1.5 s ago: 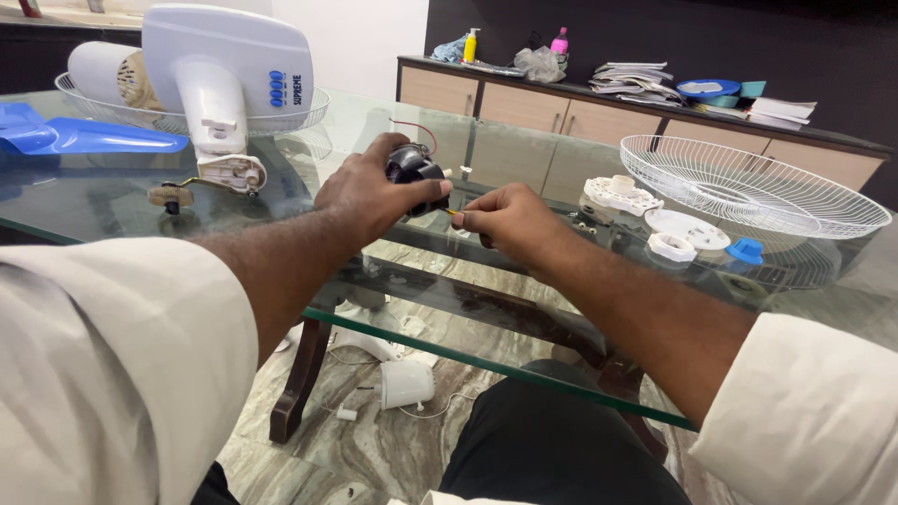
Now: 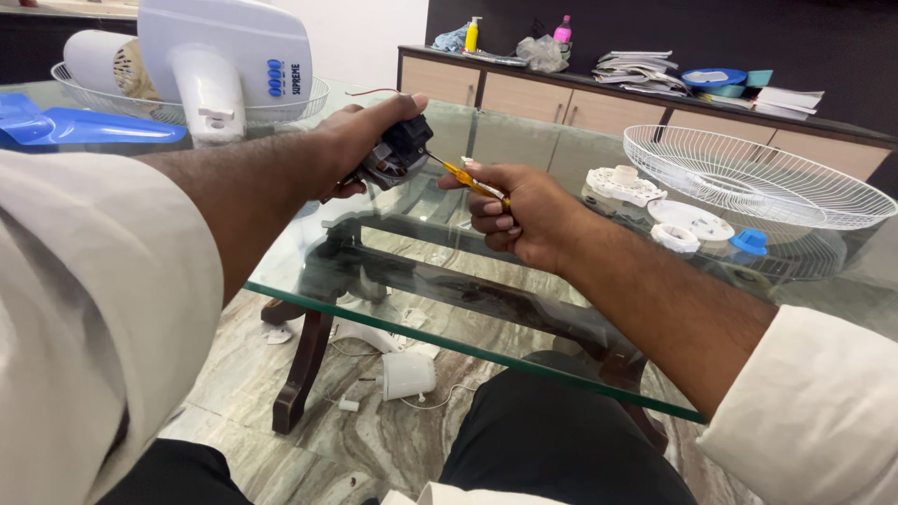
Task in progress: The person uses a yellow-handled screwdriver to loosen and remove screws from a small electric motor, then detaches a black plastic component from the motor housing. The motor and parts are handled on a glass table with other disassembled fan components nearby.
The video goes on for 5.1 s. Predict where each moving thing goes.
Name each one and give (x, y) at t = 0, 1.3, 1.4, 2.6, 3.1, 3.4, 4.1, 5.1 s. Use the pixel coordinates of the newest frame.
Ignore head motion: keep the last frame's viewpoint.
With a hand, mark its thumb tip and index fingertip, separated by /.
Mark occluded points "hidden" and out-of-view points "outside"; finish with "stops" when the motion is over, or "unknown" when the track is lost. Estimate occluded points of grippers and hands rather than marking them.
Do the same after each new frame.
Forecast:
yellow-handled screwdriver: (467, 181) (468, 182) (468, 183) (472, 201) (455, 204) (454, 206) (469, 214) (459, 205)
small electric motor: (389, 151) (392, 156) (393, 157) (405, 161) stops
black plastic gearbox housing: (407, 142) (413, 150) (414, 152) (426, 177) stops
left hand: (420, 98)/(396, 145) (424, 112)/(391, 140) (426, 116)/(391, 143) (445, 154)/(389, 141) (452, 176)/(397, 146) (451, 172)/(396, 148) stops
right hand: (478, 166)/(446, 189) (479, 169)/(445, 190) (479, 172)/(445, 190) (474, 187)/(452, 213) (460, 200)/(457, 221) (463, 214)/(463, 218) (471, 192)/(468, 233) (445, 213)/(472, 213)

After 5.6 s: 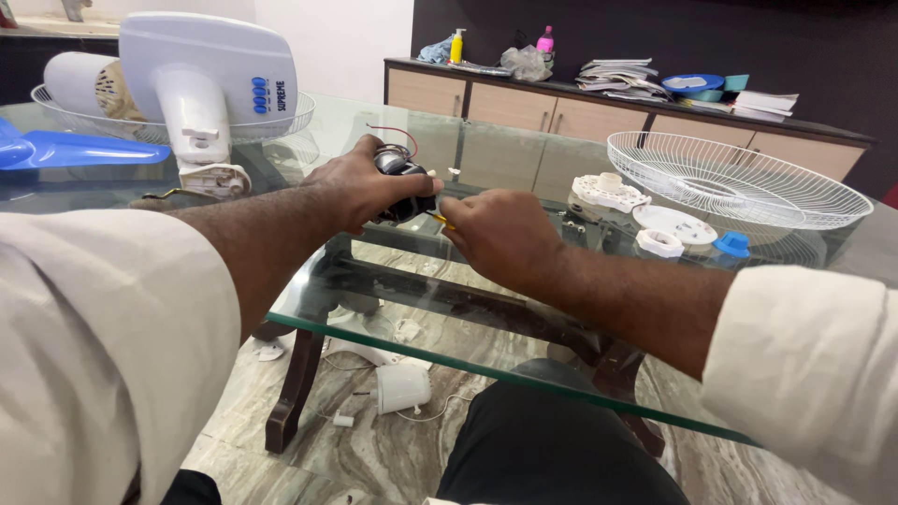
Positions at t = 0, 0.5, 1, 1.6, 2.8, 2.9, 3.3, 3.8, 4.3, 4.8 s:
yellow-handled screwdriver: (443, 220) (442, 202) (457, 194) (429, 191) (448, 172) (448, 171) (455, 176) (457, 190) (457, 188) (450, 190)
small electric motor: (394, 177) (386, 174) (372, 155) (349, 153) (383, 171) (383, 170) (388, 176) (389, 192) stops
black plastic gearbox housing: (414, 198) (406, 187) (391, 152) (365, 139) (404, 169) (404, 168) (412, 177) (423, 207) (424, 197) (418, 198)
left hand: (434, 184)/(380, 169) (422, 164)/(369, 154) (388, 118)/(361, 133) (346, 127)/(320, 137) (419, 183)/(398, 216) (421, 183)/(399, 210) (425, 192)/(414, 220) (366, 159)/(327, 176) (439, 230)/(381, 147) (439, 231)/(366, 148)
right hand: (440, 233)/(456, 217) (441, 208)/(464, 220) (460, 183)/(452, 216) (437, 174)/(420, 206) (456, 159)/(431, 180) (454, 159)/(430, 181) (461, 160)/(435, 183) (466, 178)/(444, 201) (462, 182)/(451, 201) (460, 193)/(463, 201)

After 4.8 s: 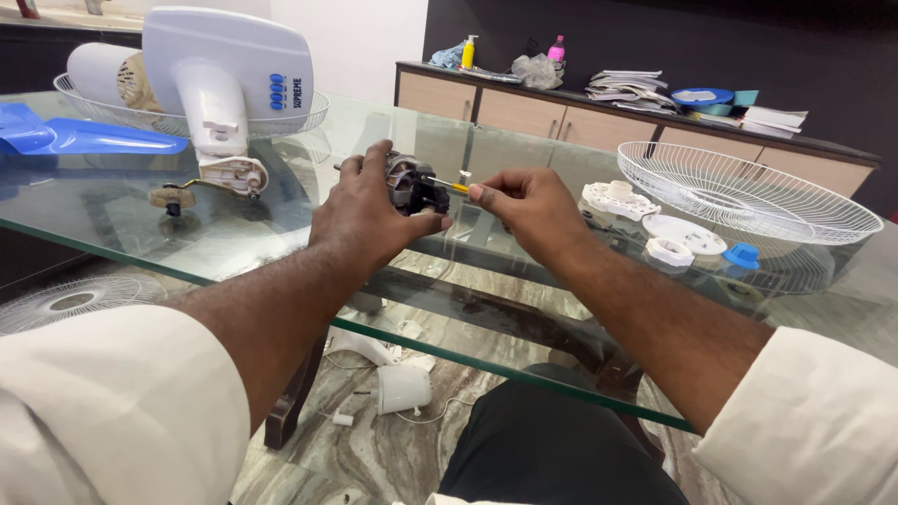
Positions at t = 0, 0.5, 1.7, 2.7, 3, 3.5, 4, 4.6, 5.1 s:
yellow-handled screwdriver: (462, 189) (462, 187) (473, 197) (475, 192) (469, 187) (455, 184) (463, 188) (476, 183) (479, 182)
left hand: (449, 230)/(380, 144) (460, 220)/(379, 148) (470, 216)/(401, 193) (463, 217)/(403, 195) (463, 218)/(401, 195) (458, 217)/(399, 199) (457, 213)/(396, 196) (458, 219)/(396, 190) (460, 218)/(397, 189)
right hand: (471, 193)/(473, 201) (471, 192)/(475, 198) (484, 180)/(482, 214) (482, 178)/(464, 201) (471, 176)/(464, 206) (457, 183)/(462, 205) (457, 198)/(462, 192) (469, 190)/(479, 182) (468, 194)/(480, 180)

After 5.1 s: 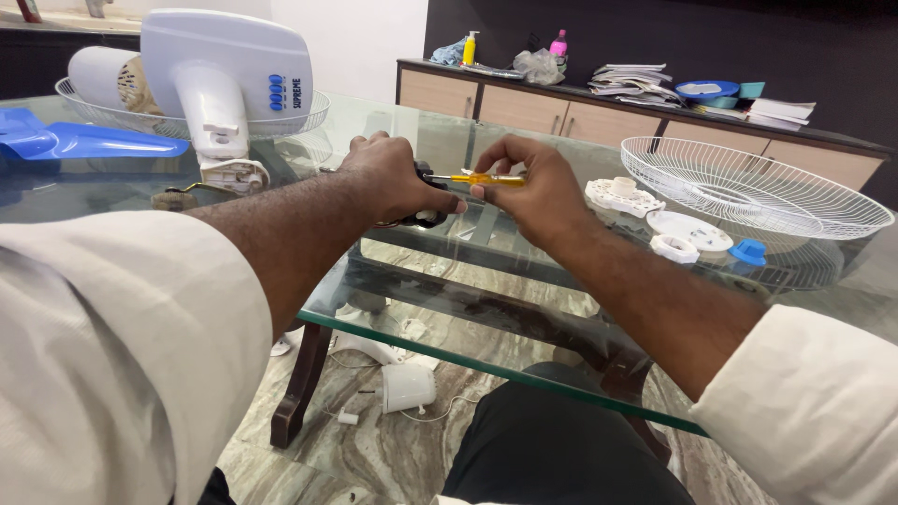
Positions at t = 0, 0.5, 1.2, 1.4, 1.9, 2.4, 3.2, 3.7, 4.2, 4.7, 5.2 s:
right hand: (469, 190)/(481, 176) (466, 196)/(483, 178) (472, 189)/(486, 181) (471, 185)/(483, 181) (469, 194)/(483, 180) (471, 193)/(485, 178) (467, 188)/(484, 180) (473, 180)/(481, 175) (486, 171)/(488, 172) (477, 177)/(489, 174) (482, 179)/(493, 176)

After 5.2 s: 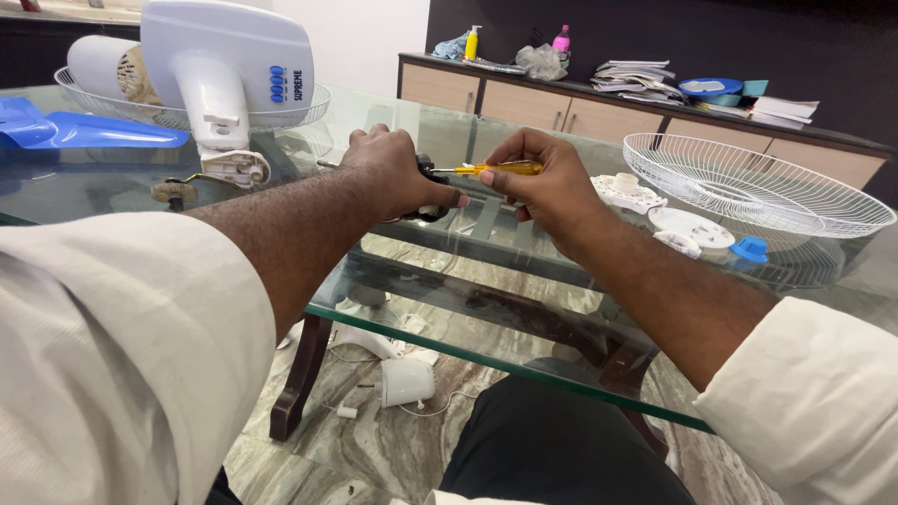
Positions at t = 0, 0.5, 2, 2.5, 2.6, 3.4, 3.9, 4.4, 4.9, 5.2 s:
yellow-handled screwdriver: (487, 168) (486, 169) (486, 168) (488, 167) (487, 167) (477, 185) (480, 156) (458, 140) (464, 141) (538, 159)
right hand: (485, 173)/(496, 171) (480, 174)/(492, 171) (478, 173)/(487, 167) (481, 171)/(493, 169) (479, 173)/(493, 165) (479, 196)/(488, 178) (464, 173)/(465, 176) (435, 163)/(441, 166) (443, 165)/(450, 170) (521, 183)/(528, 190)

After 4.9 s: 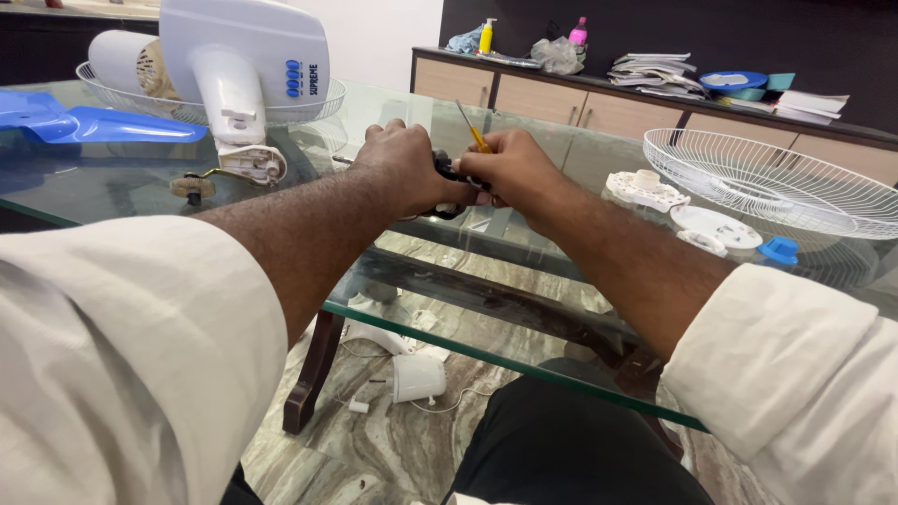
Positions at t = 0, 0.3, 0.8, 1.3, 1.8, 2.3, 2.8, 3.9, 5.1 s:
yellow-handled screwdriver: (478, 139) (554, 158) (608, 198) (554, 172) (492, 178) (500, 178) (511, 177) (532, 186) (533, 186)
small electric motor: (425, 177) (426, 176) (427, 175) (425, 174) (412, 198) (413, 198) (412, 198) (402, 192) (392, 175)
black plastic gearbox housing: (449, 184) (449, 186) (449, 186) (446, 185) (447, 195) (453, 198) (465, 198) (487, 213) (480, 219)
left hand: (483, 208)/(409, 173) (486, 208)/(412, 169) (487, 209)/(411, 174) (485, 207)/(408, 174) (465, 117)/(420, 168) (465, 125)/(420, 169) (462, 127)/(418, 160) (451, 127)/(406, 157) (428, 124)/(443, 102)
right hand: (457, 163)/(464, 168) (535, 182)/(543, 189) (604, 223)/(610, 219) (525, 189)/(531, 191) (457, 197)/(468, 199) (463, 199)/(474, 203) (476, 199)/(486, 199) (505, 215)/(508, 208) (511, 215)/(503, 205)

